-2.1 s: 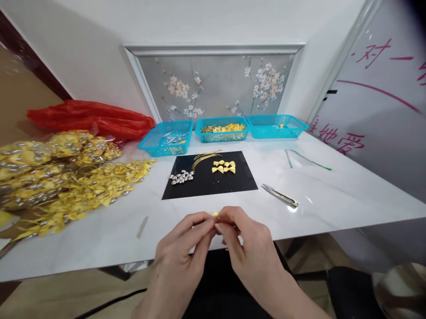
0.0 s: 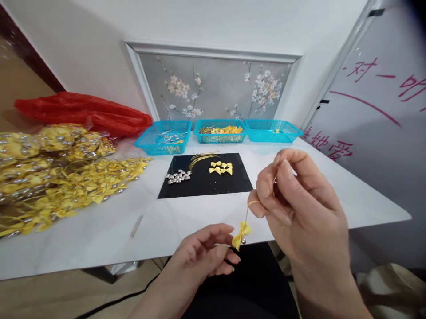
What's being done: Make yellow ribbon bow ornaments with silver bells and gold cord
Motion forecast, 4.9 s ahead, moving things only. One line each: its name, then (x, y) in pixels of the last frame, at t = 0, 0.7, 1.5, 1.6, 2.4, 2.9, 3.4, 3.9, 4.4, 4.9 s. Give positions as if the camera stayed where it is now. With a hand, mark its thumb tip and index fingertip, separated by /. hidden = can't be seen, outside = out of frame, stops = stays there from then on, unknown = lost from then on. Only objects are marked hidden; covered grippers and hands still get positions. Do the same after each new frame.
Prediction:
yellow ribbon bow with silver bell: (241, 235) (230, 235) (223, 238) (222, 237) (206, 240) (208, 239) (209, 241) (211, 255) (210, 258) (210, 259)
needle with yellow thread: (256, 200) (251, 206) (262, 226) (259, 237) (213, 256) (215, 257) (212, 257) (211, 271) (210, 274) (209, 277)
left hand: (231, 239)/(235, 230) (229, 232)/(226, 217) (226, 246)/(222, 250) (222, 243)/(218, 245) (210, 237)/(208, 246) (211, 236)/(206, 249) (200, 243)/(207, 246) (196, 257)/(206, 265) (195, 259)/(205, 269) unknown
right hand: (277, 162)/(281, 171) (275, 159)/(281, 175) (295, 165)/(307, 180) (294, 178)/(304, 187) (235, 242)/(215, 240) (236, 238)/(216, 241) (235, 248)/(216, 251) (232, 254)/(219, 268) unknown

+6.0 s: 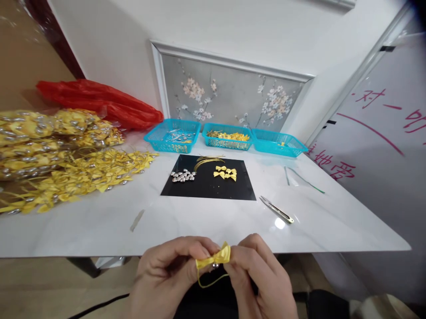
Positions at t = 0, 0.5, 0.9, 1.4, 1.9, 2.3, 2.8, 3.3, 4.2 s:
yellow ribbon bow with silver bell: (214, 259) (215, 259) (213, 256) (215, 266) (218, 273) (212, 270) (207, 254) (204, 264) (212, 253)
needle with yellow thread: (212, 282) (210, 280) (200, 288) (211, 254) (217, 254) (220, 231) (220, 244) (220, 261) (244, 214)
left hand: (212, 258)/(205, 264) (206, 257)/(212, 265) (211, 253)/(211, 263) (217, 260)/(217, 267) (218, 269)/(215, 286) (212, 264)/(209, 267) (207, 246)/(203, 260) (214, 249)/(214, 257) (209, 246)/(214, 240)
right hand: (234, 255)/(222, 273) (225, 257)/(216, 268) unknown

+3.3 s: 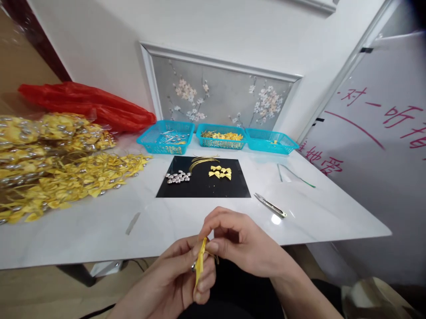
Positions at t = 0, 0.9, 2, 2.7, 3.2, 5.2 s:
yellow ribbon bow with silver bell: (200, 261) (209, 251) (209, 242) (222, 221) (220, 221) hidden
needle with yellow thread: (216, 257) (236, 211) (259, 257) (225, 228) hidden hidden
left hand: (210, 246)/(211, 254) (205, 244)/(210, 239) (213, 243)/(215, 230) (225, 214)/(223, 209) (215, 211)/(221, 211) (199, 153)/(198, 149)
right hand: (205, 242)/(204, 245) (254, 181)/(248, 167) (288, 238)/(278, 250) (233, 216)/(228, 225) (232, 215)/(226, 221) unknown

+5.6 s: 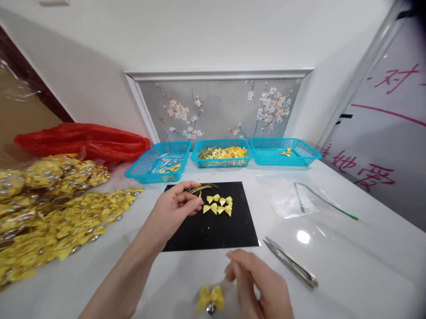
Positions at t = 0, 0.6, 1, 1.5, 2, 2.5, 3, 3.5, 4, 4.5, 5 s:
needle with yellow thread: hidden (235, 277) outside outside hidden hidden hidden outside outside outside hidden
gold cord strand: (202, 187) outside outside outside outside outside outside outside outside outside outside
left hand: (202, 196)/(201, 188) outside outside outside outside outside outside outside outside outside outside

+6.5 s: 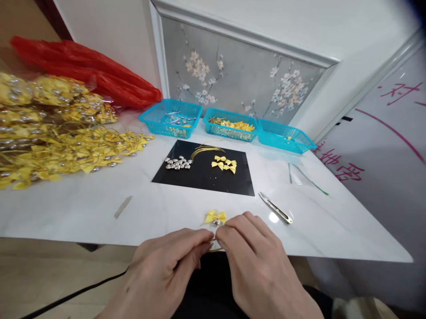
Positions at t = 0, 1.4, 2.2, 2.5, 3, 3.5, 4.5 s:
yellow ribbon bow with silver bell: (216, 218) (216, 218) (221, 213) (223, 213) (229, 213) (229, 213) (229, 220)
gold cord strand: (216, 249) (217, 246) (228, 233) (228, 231) (232, 239) (238, 251) (229, 247)
left hand: (202, 239)/(219, 245) (205, 231)/(216, 238) (210, 211)/(213, 218) (211, 213)/(217, 217) (223, 214)/(228, 220) (215, 215)/(223, 226) (223, 224)/(231, 230)
right hand: (232, 236)/(215, 244) (231, 231)/(217, 244) (235, 215)/(227, 223) (232, 213)/(222, 220) (238, 217)/(230, 223) (252, 225)/(239, 237) (246, 227)/(230, 232)

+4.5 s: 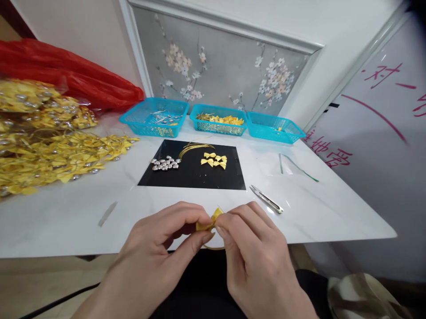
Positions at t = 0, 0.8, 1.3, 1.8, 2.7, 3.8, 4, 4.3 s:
yellow ribbon bow with silver bell: (210, 221) (212, 220) (209, 211) (207, 222) (205, 227) (200, 224) (200, 228) (198, 230)
needle with yellow thread: hidden hidden hidden hidden hidden hidden (190, 265) (205, 260)
gold cord strand: (213, 248) (211, 253) (203, 238) (206, 256) (203, 250) (203, 254) (199, 256) (197, 257)
left hand: (206, 225)/(215, 231) (200, 223)/(211, 232) (205, 218)/(209, 221) (198, 227)/(204, 225) (198, 225)/(207, 230) (197, 225)/(196, 227) (197, 231)/(194, 235) (199, 235)/(193, 238)
right hand: (230, 225)/(213, 232) (231, 221)/(220, 222) unknown

